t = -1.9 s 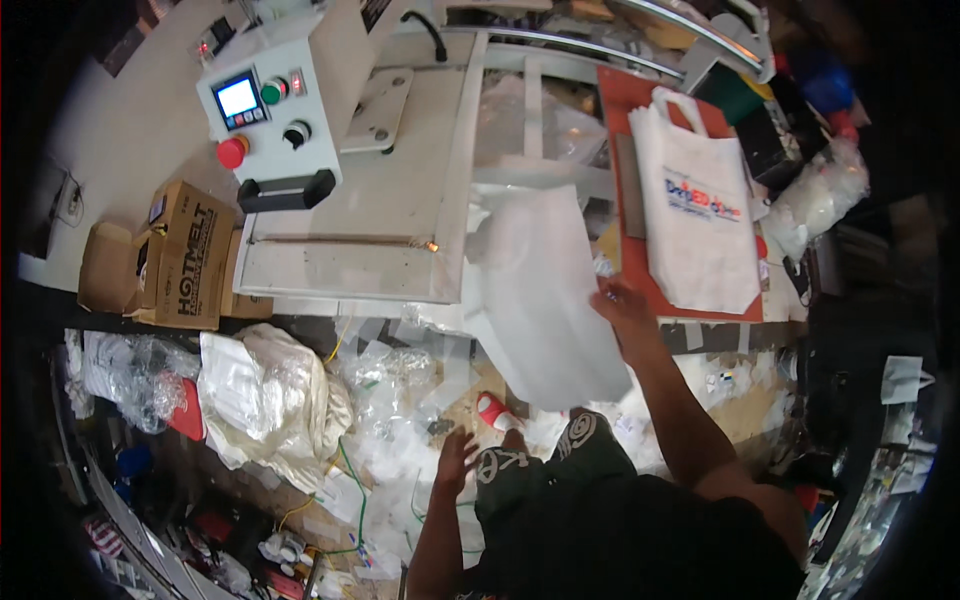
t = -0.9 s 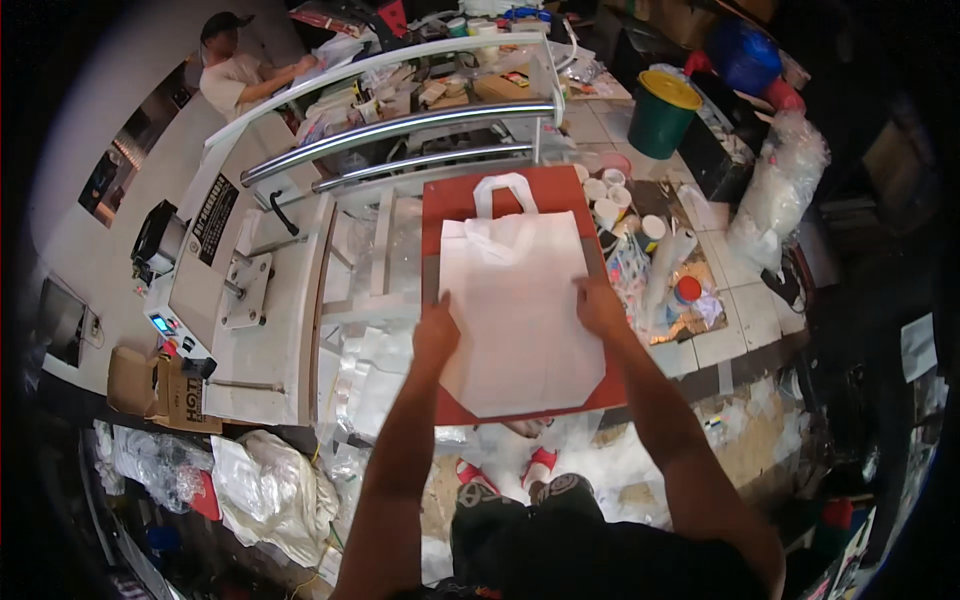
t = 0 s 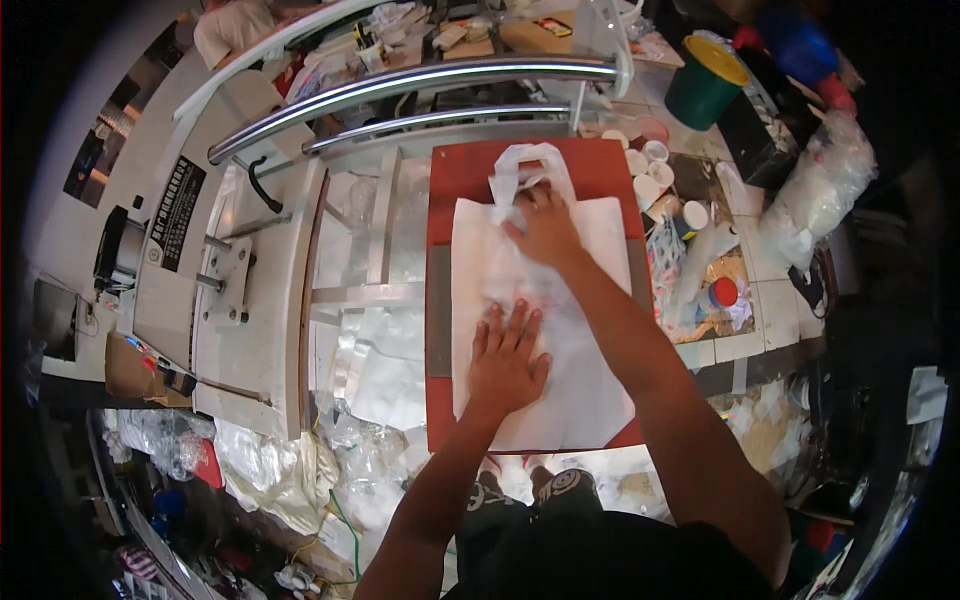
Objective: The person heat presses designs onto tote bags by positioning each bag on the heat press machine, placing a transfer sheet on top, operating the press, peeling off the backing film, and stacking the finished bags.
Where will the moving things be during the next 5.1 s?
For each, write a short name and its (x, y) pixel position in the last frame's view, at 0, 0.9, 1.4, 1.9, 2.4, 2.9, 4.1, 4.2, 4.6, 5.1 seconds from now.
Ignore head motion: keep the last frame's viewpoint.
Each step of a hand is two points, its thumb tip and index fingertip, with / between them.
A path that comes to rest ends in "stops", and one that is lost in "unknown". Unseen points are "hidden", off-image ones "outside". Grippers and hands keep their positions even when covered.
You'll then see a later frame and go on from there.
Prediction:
left hand: (542, 356)/(535, 313) (548, 358)/(539, 313) (553, 358)/(548, 311) (548, 360)/(541, 314) (551, 359)/(543, 312) (546, 355)/(536, 309) outside/(422, 595) (430, 598)/(424, 594) outside (426, 597)/(417, 587)
right hand: (508, 226)/(517, 201) (521, 243)/(527, 235) (534, 168)/(545, 157) (524, 162)/(523, 144) (499, 177)/(511, 142) (553, 326)/(552, 289) (486, 500)/(486, 487) (515, 478)/(518, 465) (545, 403)/(548, 385) (556, 392)/(561, 380)

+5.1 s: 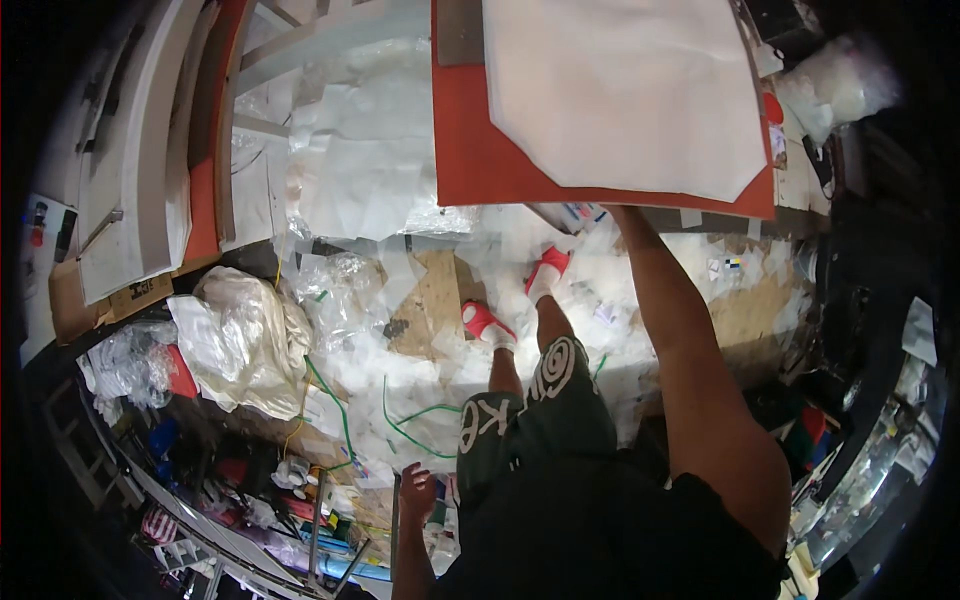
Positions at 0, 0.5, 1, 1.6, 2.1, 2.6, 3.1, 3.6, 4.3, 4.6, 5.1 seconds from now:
printed logo transfer sheet: hidden (606, 167) outside outside outside outside outside outside hidden hidden hidden
heat press head with control box: (127, 142) (127, 142) (127, 142) (127, 142) (127, 142) (127, 81) (144, 55) outside outside outside outside
left hand: (433, 478)/(419, 465) (419, 392)/(406, 375) (482, 99)/(469, 59) (551, 43)/outside (554, 38)/outside (97, 226)/(74, 231) (102, 208)/(95, 201) (241, 347)/(229, 330) (304, 360)/(306, 355) (293, 356)/(296, 356) (247, 357)/(251, 358)
right hand: (585, 178)/(591, 164) (673, 175)/(663, 144) outside (685, 75)/(699, 39) (687, 64)/(702, 27) (800, 233)/(809, 225) (789, 192)/(803, 177) (249, 111)/(283, 17) (715, 40)/(748, 53) (686, 32)/(713, 34) (253, 108)/(249, 80)

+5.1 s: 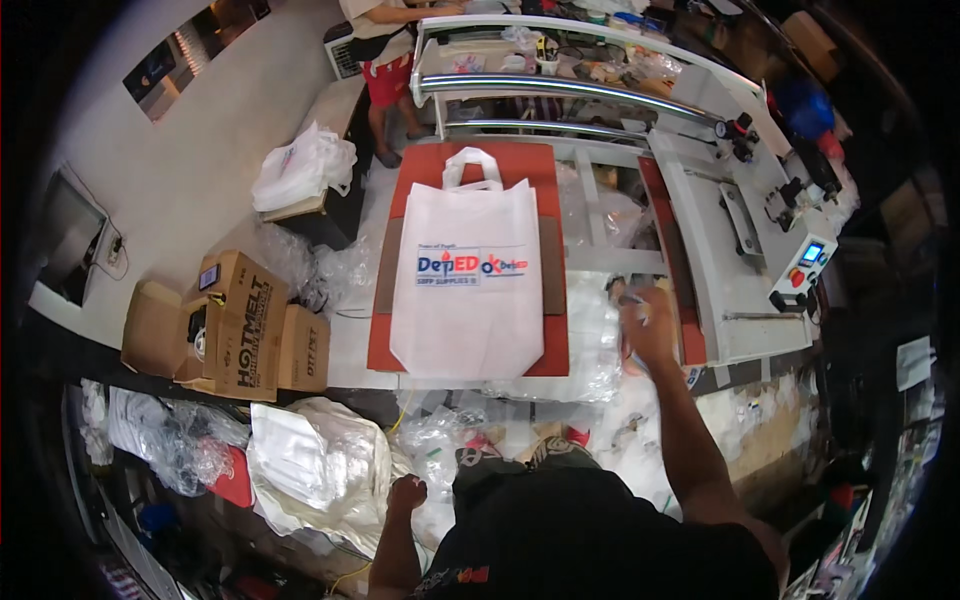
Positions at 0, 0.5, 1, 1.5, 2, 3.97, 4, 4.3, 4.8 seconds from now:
left hand: (421, 481)/(417, 484) (398, 512)/(397, 515) (399, 466)/(397, 467) (408, 454)/(403, 453) (502, 405)/(501, 405) (376, 257)/(377, 234) (388, 269)/(393, 250) (407, 292)/(407, 272) (471, 309)/(462, 276)
right hand: (634, 305)/(639, 292) (527, 247)/(531, 242) (555, 450)/(554, 446) (601, 447)/(608, 447) (608, 549)/(608, 550) (582, 250)/(579, 229) (558, 259)/(553, 243) (533, 282)/(529, 267) (462, 250)/(465, 235)

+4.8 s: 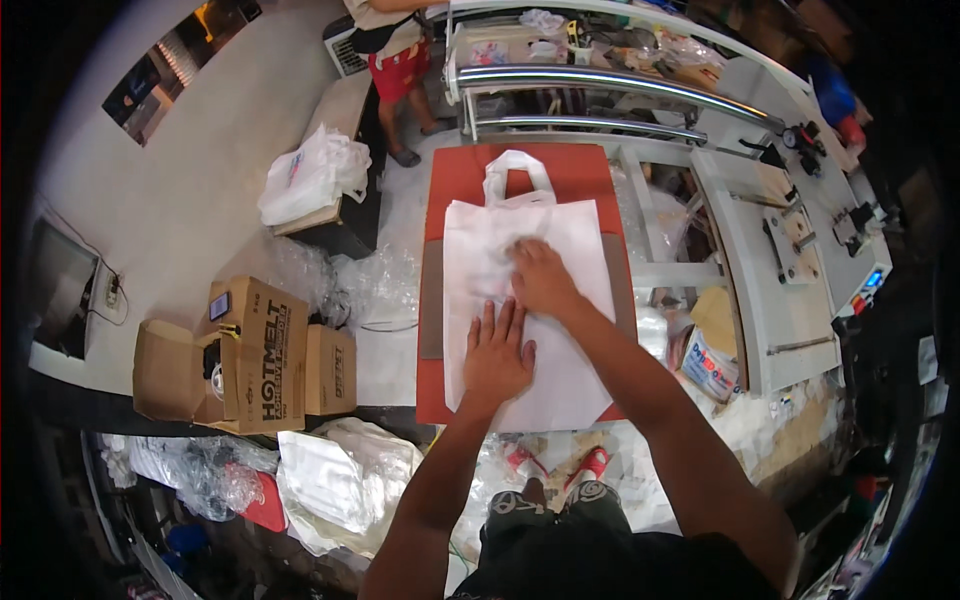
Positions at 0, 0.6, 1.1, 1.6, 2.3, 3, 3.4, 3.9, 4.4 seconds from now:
left hand: (531, 345)/(519, 307) (536, 351)/(521, 308) (544, 354)/(532, 312) (534, 347)/(521, 302) (507, 311)/(508, 295) (517, 323)/(514, 298) (519, 320)/(513, 297) (519, 320)/(514, 297) (533, 329)/(527, 290)
right hand: (513, 274)/(516, 255) (503, 186)/(514, 199) (508, 198)/(518, 197) (582, 362)/(579, 331) (563, 308)/(558, 292) (490, 183)/(512, 165) (526, 160)/(537, 152) (514, 215)/(515, 209) (510, 208)/(517, 203)

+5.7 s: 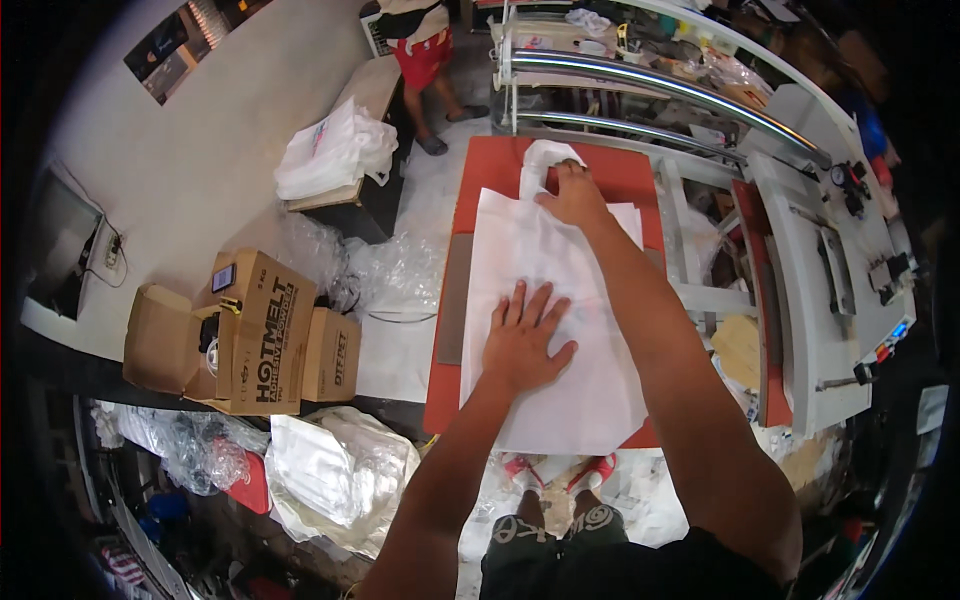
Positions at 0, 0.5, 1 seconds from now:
right hand: (540, 198)/(560, 163) (565, 158)/(577, 150) (565, 181)/(579, 169)

